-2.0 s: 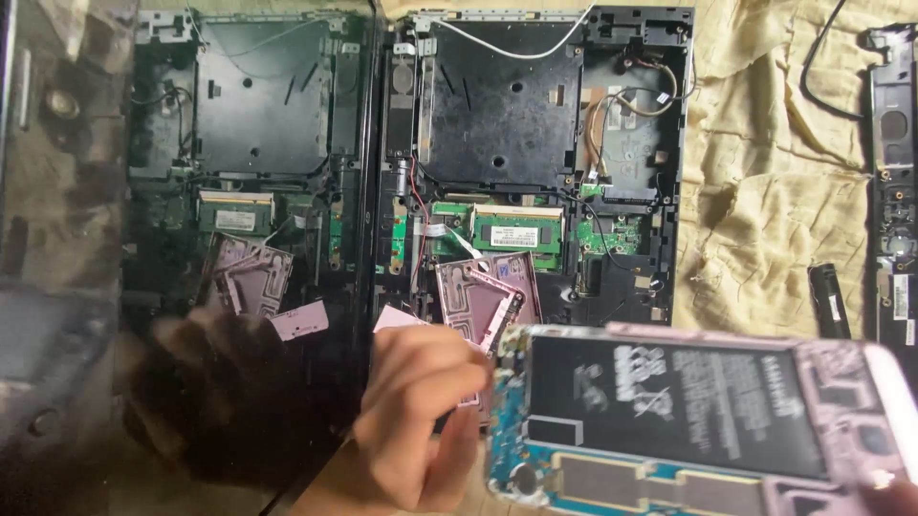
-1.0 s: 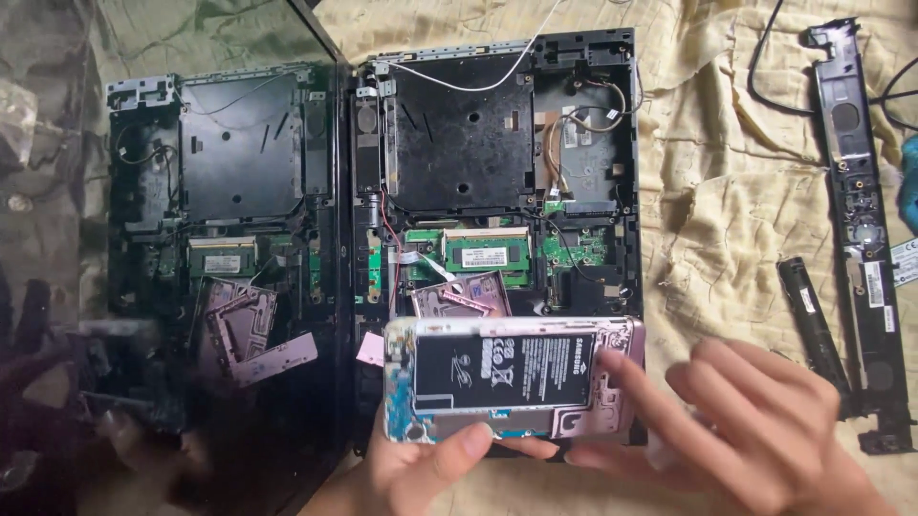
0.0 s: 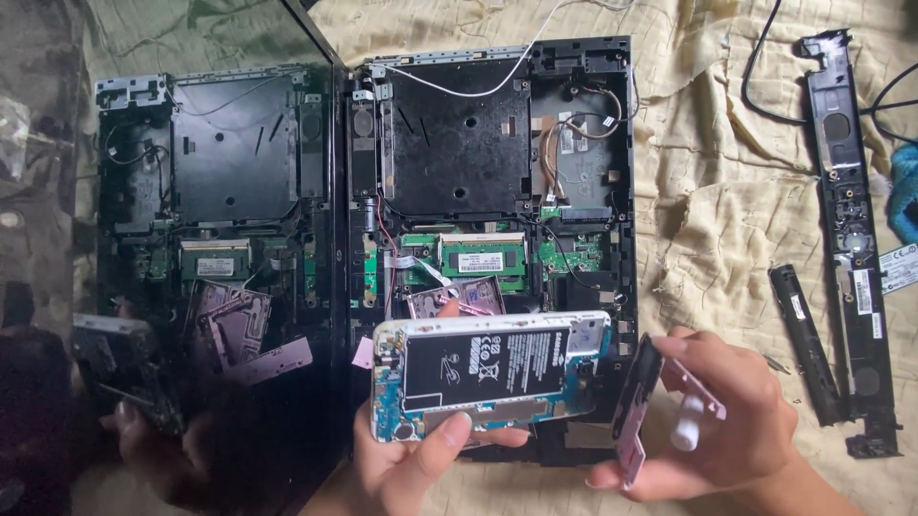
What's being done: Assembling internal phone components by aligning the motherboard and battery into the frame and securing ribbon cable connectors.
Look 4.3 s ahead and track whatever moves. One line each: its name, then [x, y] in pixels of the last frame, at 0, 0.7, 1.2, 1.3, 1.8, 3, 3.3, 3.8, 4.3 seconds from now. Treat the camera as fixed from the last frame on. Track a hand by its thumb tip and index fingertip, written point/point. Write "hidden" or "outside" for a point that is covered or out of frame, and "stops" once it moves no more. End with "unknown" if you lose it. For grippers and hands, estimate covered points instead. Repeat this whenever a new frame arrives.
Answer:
opened Samsung phone with exposed battery and blue motherboard: [491, 376] [506, 377] [502, 384] [503, 381] [504, 386] [520, 382] [517, 370] [498, 357] [494, 358]
pink phone inner cover with camera cutout and long side arm: [645, 390] [594, 363] [583, 375] [584, 369] [594, 358] [609, 355] [613, 344] [631, 315] [626, 334]
small white screwdriver: [688, 423] [622, 388] [620, 406] [623, 401] [632, 367] [644, 375] [647, 364] [664, 334] [660, 346]
left hand: [460, 432]/[454, 315] [469, 430]/[496, 379] [471, 435]/[496, 380] [471, 436]/[492, 383] [478, 440]/[484, 366] [471, 437]/[491, 376] [462, 429]/[479, 366] [448, 407]/[452, 341] [440, 403]/[442, 339]
right hand: [603, 473]/[676, 342] [545, 401]/[588, 318] [542, 428]/[581, 334] [549, 413]/[585, 325] [560, 409]/[594, 304] [595, 384]/[621, 301] [600, 372]/[629, 289] [619, 348]/[637, 272] [626, 359]/[632, 297]

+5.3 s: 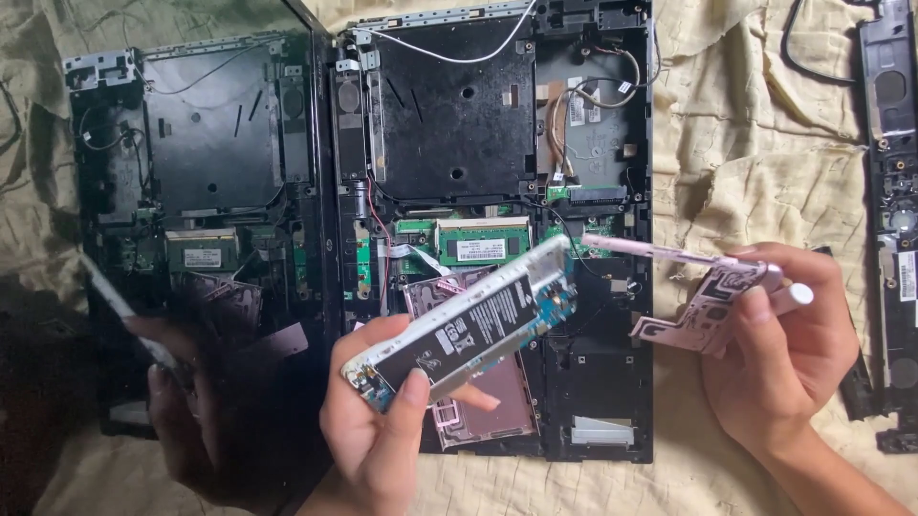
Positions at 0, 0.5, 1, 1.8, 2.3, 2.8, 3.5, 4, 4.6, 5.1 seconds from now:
opened Samsung phone with exposed battery and blue motherboard: [462, 327] [465, 338] [463, 346] [472, 356] [477, 361] [467, 341] [461, 347] [459, 344] stops
pink phone inner cover with camera cutout and long side arm: [713, 294] [678, 305] [662, 311] [655, 307] [651, 321] [647, 323] [646, 318] [648, 311] stops
small white screwdriver: [792, 297] [742, 332] [720, 337] [709, 309] [712, 319] [709, 322] [707, 308] [705, 299] stops
left hand: [419, 386]/[403, 322] [431, 419]/[410, 364] [435, 423]/[415, 375] [447, 435]/[438, 406] [460, 437]/[453, 420] [434, 418]/[413, 374] [424, 420]/[393, 380] [421, 414]/[394, 368] [417, 409]/[394, 360] [418, 406]/[395, 356]
right hand: [747, 302]/[754, 260] [695, 308]/[715, 282] [682, 312]/[703, 286] [665, 309]/[677, 271] [660, 324]/[667, 288] [659, 325]/[664, 291] [657, 312]/[652, 284] [653, 302]/[648, 280] stops

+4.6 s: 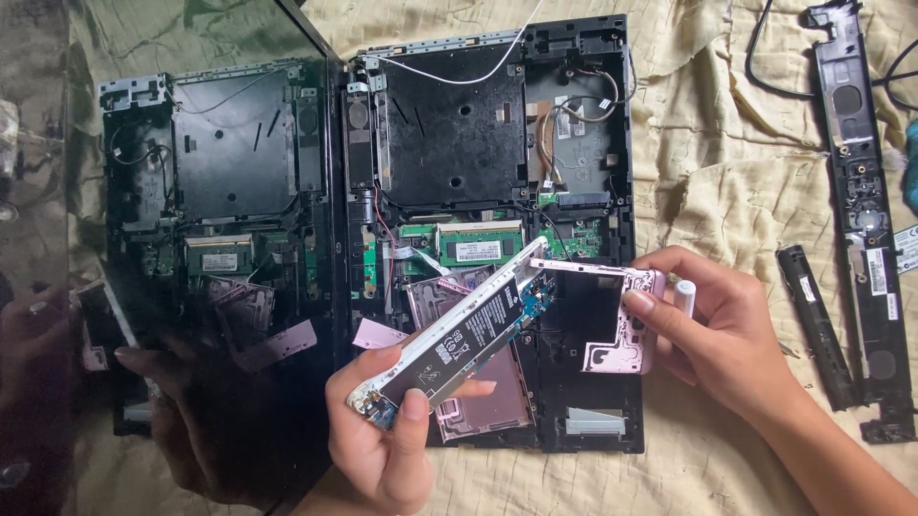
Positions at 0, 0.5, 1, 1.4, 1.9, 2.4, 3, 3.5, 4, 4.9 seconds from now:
opened Samsung phone with exposed battery and blue motherboard: [456, 335] [455, 333] [455, 333] [455, 331] [453, 325] [453, 324] [455, 329] [462, 336] [468, 346] [473, 353]
pink phone inner cover with camera cutout and long side arm: [633, 311] [631, 311] [631, 309] [630, 309] [624, 306] [622, 306] [626, 307] [633, 306] [656, 324] [665, 336]
small white screwdriver: [684, 298] [681, 297] [683, 298] [681, 296] [678, 291] [677, 292] [678, 292] [685, 292] [711, 338] [732, 329]
left hand: [415, 401]/[394, 353] [416, 398]/[395, 350] [418, 398]/[396, 351] [419, 398]/[397, 348] [416, 387]/[399, 338] [418, 385]/[399, 336] [422, 395]/[403, 349] [431, 403]/[419, 373] [444, 422]/[432, 396] [451, 434]/[441, 407]
right hand: [635, 304]/[630, 287] [635, 304]/[629, 289] [634, 303]/[627, 284] [632, 303]/[627, 286] [630, 298]/[622, 288] [629, 299]/[623, 288] [632, 301]/[624, 288] [637, 297]/[632, 280] [669, 324]/[683, 284] [664, 333]/[673, 292]

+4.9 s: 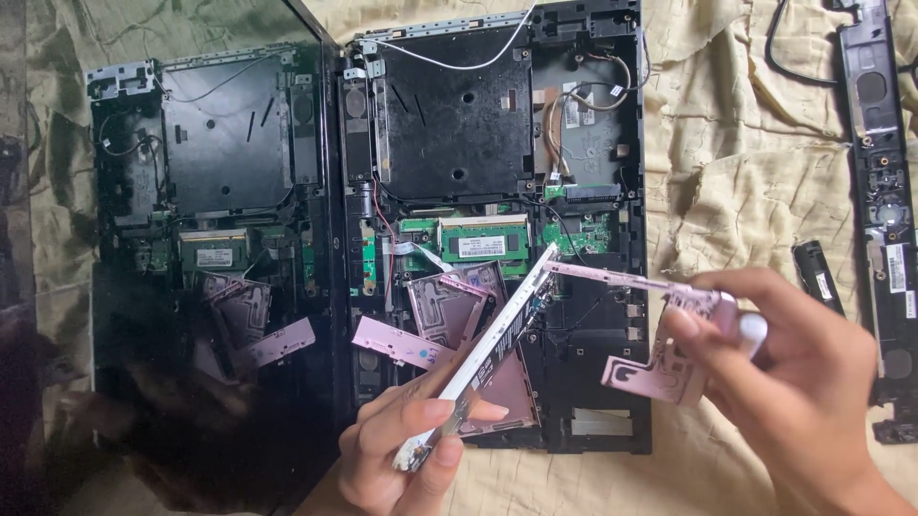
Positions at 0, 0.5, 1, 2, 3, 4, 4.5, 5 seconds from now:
opened Samsung phone with exposed battery and blue motherboard: [479, 358] [479, 363] [480, 355] [474, 330] [511, 341] [541, 413] [520, 350] [510, 334]
pink phone inner cover with camera cutout and long side arm: [677, 337] [679, 342] [674, 335] [683, 313] [819, 222] stops
small white screwdriver: [752, 333] [714, 392] [736, 331] [732, 337] [915, 240] [790, 254] [771, 259] [766, 256]
left hand: [456, 442]/[445, 417] [455, 443]/[440, 428] [459, 437]/[446, 409] [433, 406]/[423, 355] [455, 382]/[425, 293] [442, 386]/[456, 359] [446, 378]/[444, 326] [461, 395]/[433, 311]
right hand: [679, 335]/[688, 292] [670, 329]/[706, 306] [675, 338]/[680, 293] [677, 320]/[699, 279] outside/[892, 179] [760, 254]/[763, 244] [740, 233]/[739, 199] [724, 244]/[731, 252]

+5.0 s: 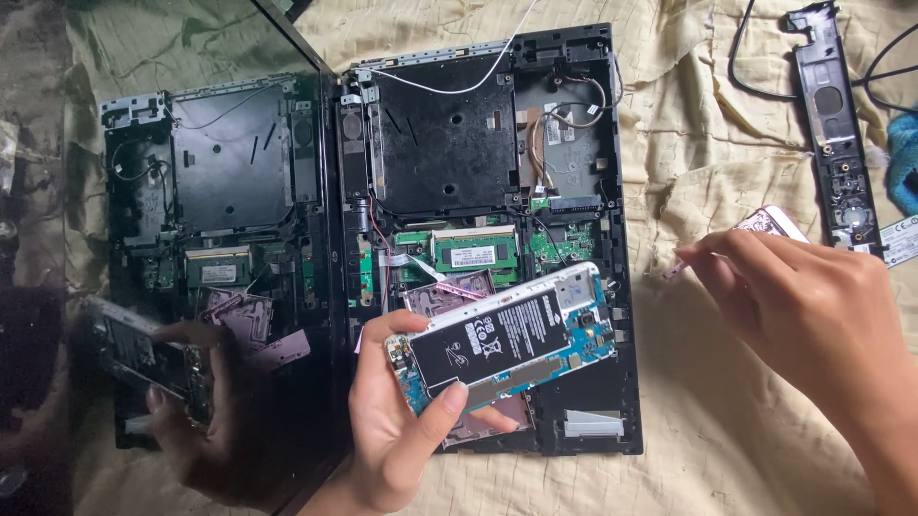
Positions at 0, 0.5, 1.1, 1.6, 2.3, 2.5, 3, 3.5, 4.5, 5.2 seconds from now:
opened Samsung phone with exposed battery and blue motherboard: [502, 341] [506, 322] [485, 318] stops
small white screwdriver: [743, 264] [738, 261] [704, 242] [656, 264] [645, 258] [642, 259] [634, 260] [637, 260] [624, 259] [622, 262]
left hand: [457, 401]/[429, 321] [472, 386]/[422, 272] [458, 388]/[400, 282] [456, 382]/[403, 282] [457, 385]/[408, 286] [456, 389]/[407, 290] [451, 391]/[412, 291] stops
right hand: [704, 253]/[711, 261] [718, 255]/[701, 211] [652, 228]/[658, 214] [616, 248]/[609, 225] [609, 242]/[606, 225] [606, 243]/[602, 226] [604, 243]/[597, 227] [604, 242]/[597, 226] [593, 248]/[590, 231] [594, 244]/[590, 236]

